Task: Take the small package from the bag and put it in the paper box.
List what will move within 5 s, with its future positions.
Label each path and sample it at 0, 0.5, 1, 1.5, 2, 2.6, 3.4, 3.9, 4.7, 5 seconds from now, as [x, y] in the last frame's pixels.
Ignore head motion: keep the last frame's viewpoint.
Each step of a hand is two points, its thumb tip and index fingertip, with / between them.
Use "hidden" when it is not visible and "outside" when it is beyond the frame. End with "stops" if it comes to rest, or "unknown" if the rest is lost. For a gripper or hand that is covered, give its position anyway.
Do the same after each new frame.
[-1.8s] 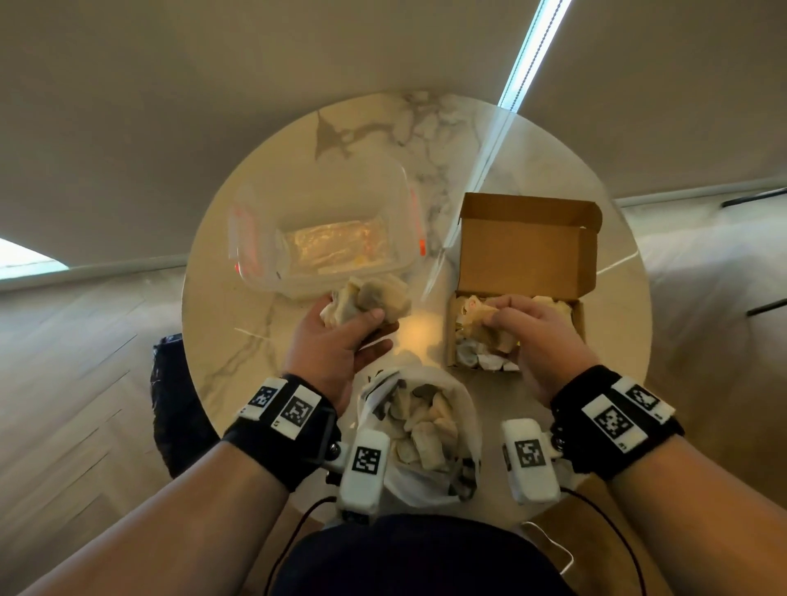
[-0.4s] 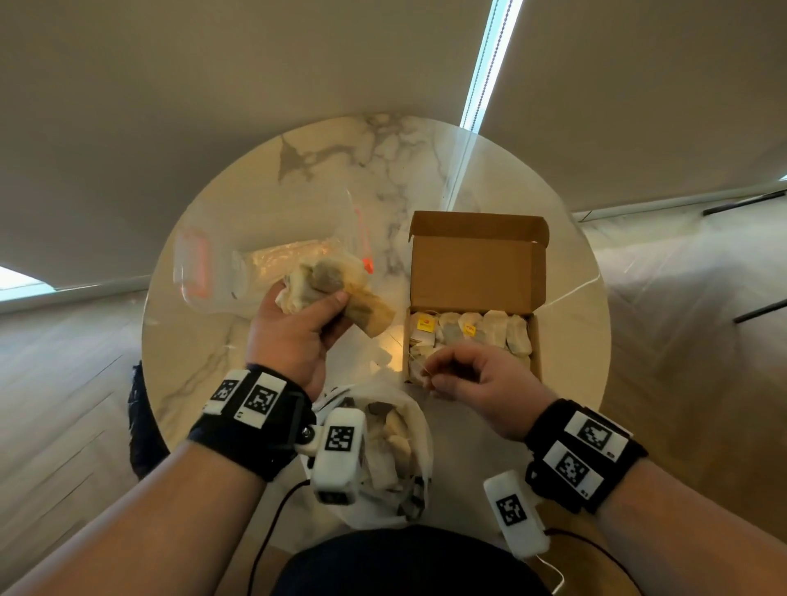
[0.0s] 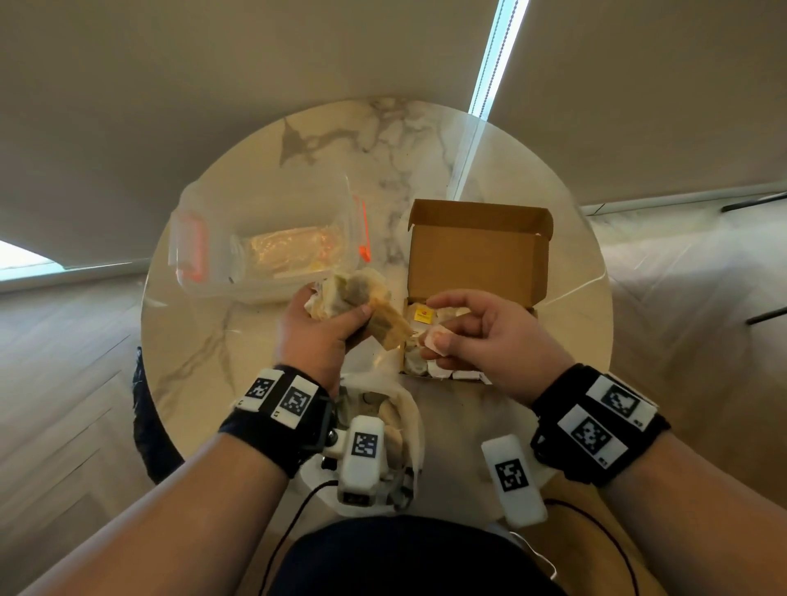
bunch of tea bags: [348, 294] [356, 287] [303, 335] [323, 328] [343, 316] [296, 334] [318, 337] [360, 322] [328, 353] [328, 349]
tea bag with red and white tag: [390, 324] [422, 326] [418, 324] hidden hidden hidden hidden hidden hidden hidden
grey-white tea bag: hidden hidden hidden hidden [410, 328] [419, 343] [416, 351] hidden hidden hidden
beige tea bag: hidden hidden hidden hidden hidden hidden hidden [401, 331] [435, 354] [434, 355]
left hand: [367, 309]/[349, 287] [372, 306]/[358, 286] [319, 355]/[305, 334] [339, 347]/[330, 323] [360, 333]/[357, 316] [311, 350]/[305, 329] [328, 356]/[325, 331] [385, 349]/[381, 323] [328, 355]/[335, 348] [338, 364]/[338, 343]
right hand: [436, 337]/[428, 313] [425, 338]/[436, 323] [424, 316]/[422, 315] [374, 301]/[384, 314] [417, 347]/[417, 337] [425, 347]/[431, 318] [418, 355]/[418, 343] [407, 323]/[404, 325] [436, 370]/[433, 362] [431, 364]/[431, 359]

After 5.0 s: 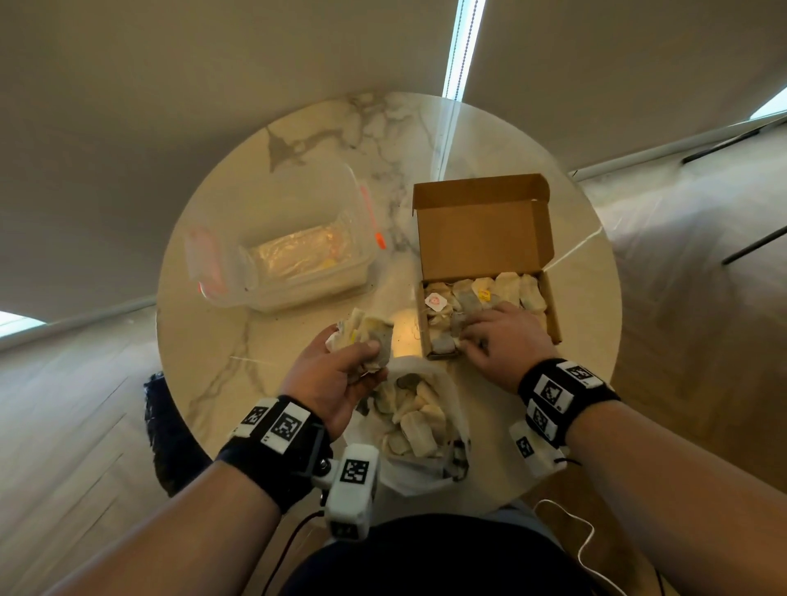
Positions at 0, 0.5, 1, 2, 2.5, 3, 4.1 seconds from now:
bunch of tea bags: [363, 337] [405, 313] [401, 320] [448, 321] [472, 309] [435, 327] [473, 319]
tea bag with yellow tag: hidden [442, 326] [508, 326] [494, 328] hidden hidden hidden
white tea bag: hidden hidden hidden hidden [551, 293] [516, 325] hidden
tea bag with yellow tag: hidden hidden hidden [446, 329] [447, 329] [448, 328] [566, 305]
left hand: [376, 349]/[370, 329] [429, 328]/[425, 309] [415, 327]/[406, 312] [462, 334]/[448, 314] [494, 307]/[484, 300] [435, 328]/[437, 320] [484, 322]/[483, 305]
right hand: [460, 337]/[457, 334] [461, 312]/[452, 304] [524, 325]/[532, 304] [494, 323]/[487, 317] [552, 295]/[565, 284] [522, 321]/[513, 319] [572, 298]/[581, 280]

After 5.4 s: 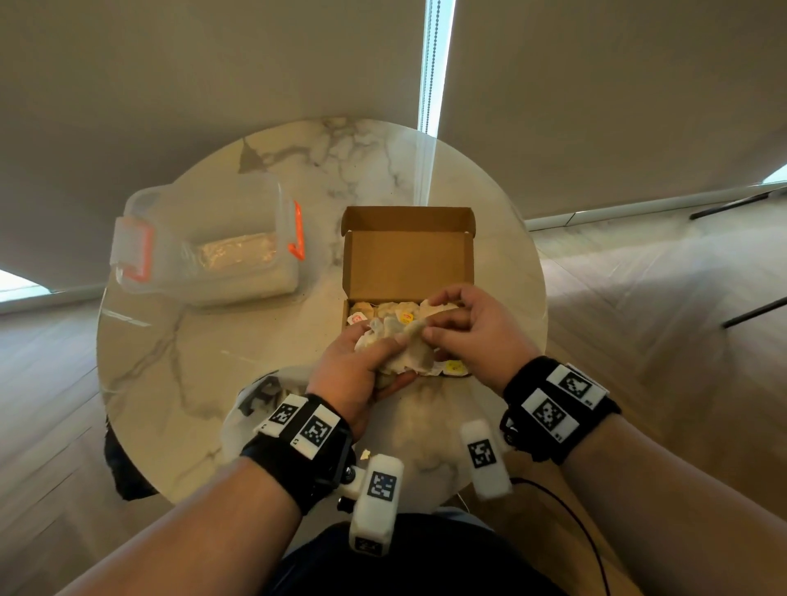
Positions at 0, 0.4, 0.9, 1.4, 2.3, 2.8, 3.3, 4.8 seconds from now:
bunch of tea bags: [382, 337] [359, 353] [351, 356] [370, 321] [316, 354] [316, 351] [340, 327] [307, 300]
grey-white tea bag: [421, 332] [459, 325] [450, 319] hidden hidden hidden hidden hidden
tea bag with white tag: hidden hidden hidden [398, 316] [430, 312] [430, 312] hidden hidden
left hand: [404, 339]/[401, 324] [367, 348]/[371, 338] [350, 349]/[354, 342] [391, 331]/[383, 312] [328, 344]/[329, 342] [312, 341]/[320, 338] [361, 331]/[353, 320] [333, 293]/[327, 285]
right hand: [423, 334]/[431, 307] [473, 315]/[472, 312] [457, 310]/[455, 304] [411, 300]/[409, 315] [437, 313]/[431, 308] [428, 313]/[427, 311] [359, 318]/[358, 314] [383, 342]/[384, 315]

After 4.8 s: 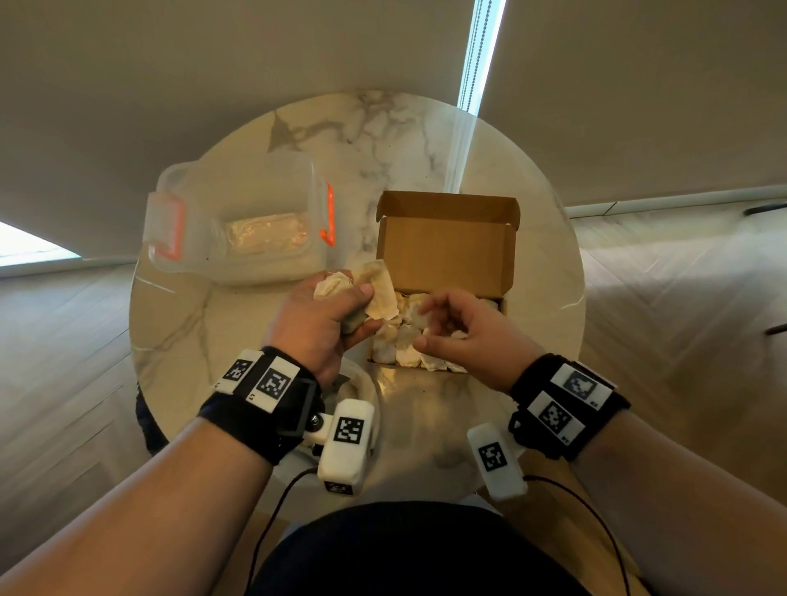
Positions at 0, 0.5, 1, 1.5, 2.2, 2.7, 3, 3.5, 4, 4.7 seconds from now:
bunch of tea bags: [337, 291] [309, 282] [382, 323] [392, 326] [355, 342] [349, 327] [348, 326] [310, 328] [314, 322] [324, 313]
tea bag with yellow tag: [378, 289] [349, 276] [424, 338] [430, 339] [438, 314] hidden hidden hidden hidden hidden
white tea bag: hidden hidden hidden hidden hidden [374, 320] [406, 314] [411, 309] [410, 310] hidden
left hand: [365, 286]/[358, 276] [337, 278]/[323, 267] [409, 331]/[401, 319] [425, 324]/[421, 317] [356, 345]/[367, 326] [371, 331]/[368, 321] [355, 320]/[365, 320] [304, 330]/[325, 323] [312, 322]/[323, 312] [334, 316]/[338, 306]
right hand: [414, 341]/[416, 312] [423, 357]/[414, 356] [441, 333]/[426, 300] [445, 331]/[429, 326] [444, 312]/[444, 305] [386, 307]/[387, 312] [410, 316]/[415, 311] [421, 307]/[418, 298] [411, 303]/[413, 298] [351, 328]/[368, 315]

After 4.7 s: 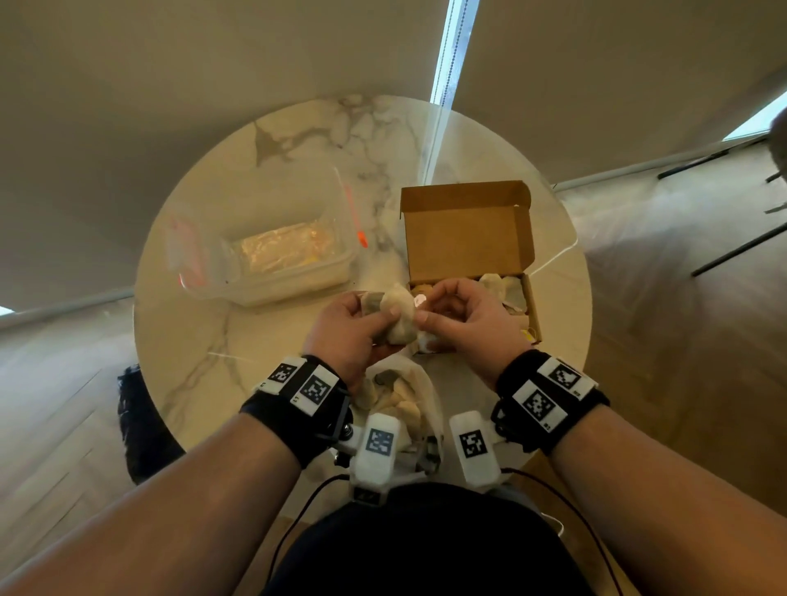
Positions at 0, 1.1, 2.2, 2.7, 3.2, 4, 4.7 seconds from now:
bunch of tea bags: [384, 311] [360, 324] hidden hidden hidden hidden hidden
white plastic bag of tea bags: [401, 406] [401, 406] [401, 406] [401, 406] [380, 412] [382, 417] [410, 414]
small bunch of white tea bags: hidden hidden hidden hidden hidden [399, 421] [429, 362]
grey-white tea bag: [400, 310] [427, 298] [425, 297] [425, 297] [425, 297] [425, 297] hidden
left hand: [397, 312]/[395, 302] [356, 319]/[361, 316] [413, 335]/[418, 308] [396, 331]/[401, 317] [357, 443]/[344, 416] [375, 471]/[335, 404] [439, 405]/[394, 338]
right hand: [418, 319]/[428, 305] [423, 300]/[422, 286] [438, 331]/[425, 320] [426, 329]/[423, 315] [413, 419]/[404, 391] [414, 431]/[397, 410] [437, 397]/[421, 369]

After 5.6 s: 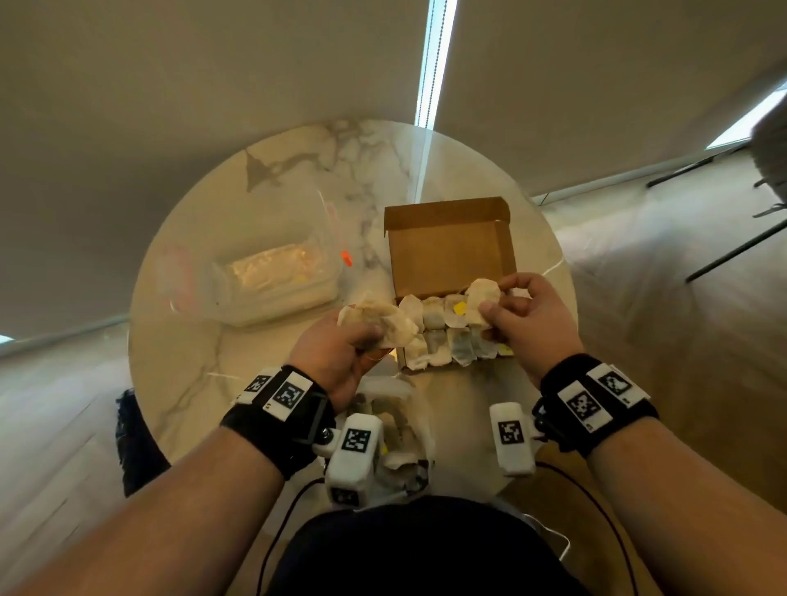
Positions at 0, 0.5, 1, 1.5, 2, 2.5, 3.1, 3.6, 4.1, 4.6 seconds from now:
small bunch of white tea bags: [378, 322] [376, 334] [381, 326] [397, 326] [356, 329] [367, 331] [425, 318] [415, 339] [406, 345] [438, 320]
white tea bag: [482, 299] [439, 344] [439, 344] [439, 345] [439, 345] [439, 345] [439, 345] [439, 345] [439, 345] hidden
grey-white tea bag: hidden hidden [418, 314] [484, 289] [468, 338] [463, 341] [465, 343] [468, 345] [468, 345] hidden
white tea bag: hidden hidden hidden hidden hidden hidden [452, 311] [507, 325] [484, 338] [508, 347]
beige tea bag: hidden hidden hidden hidden hidden hidden hidden hidden [419, 337] [475, 311]
left hand: [377, 333]/[384, 315] [368, 333]/[373, 325] [396, 321]/[392, 310] [407, 321]/[408, 310] [361, 341]/[362, 319] [381, 335]/[376, 316] [457, 320]/[446, 306] [428, 330]/[423, 325] [419, 346]/[414, 341] [471, 321]/[466, 313]
right hand: [482, 306]/[498, 289] [438, 339]/[439, 332] [433, 342]/[429, 333] [487, 290]/[484, 283] [476, 338]/[476, 322] [467, 344]/[471, 325] [460, 319]/[459, 321] [511, 323]/[521, 307] [483, 338]/[482, 327] [481, 315]/[497, 297]

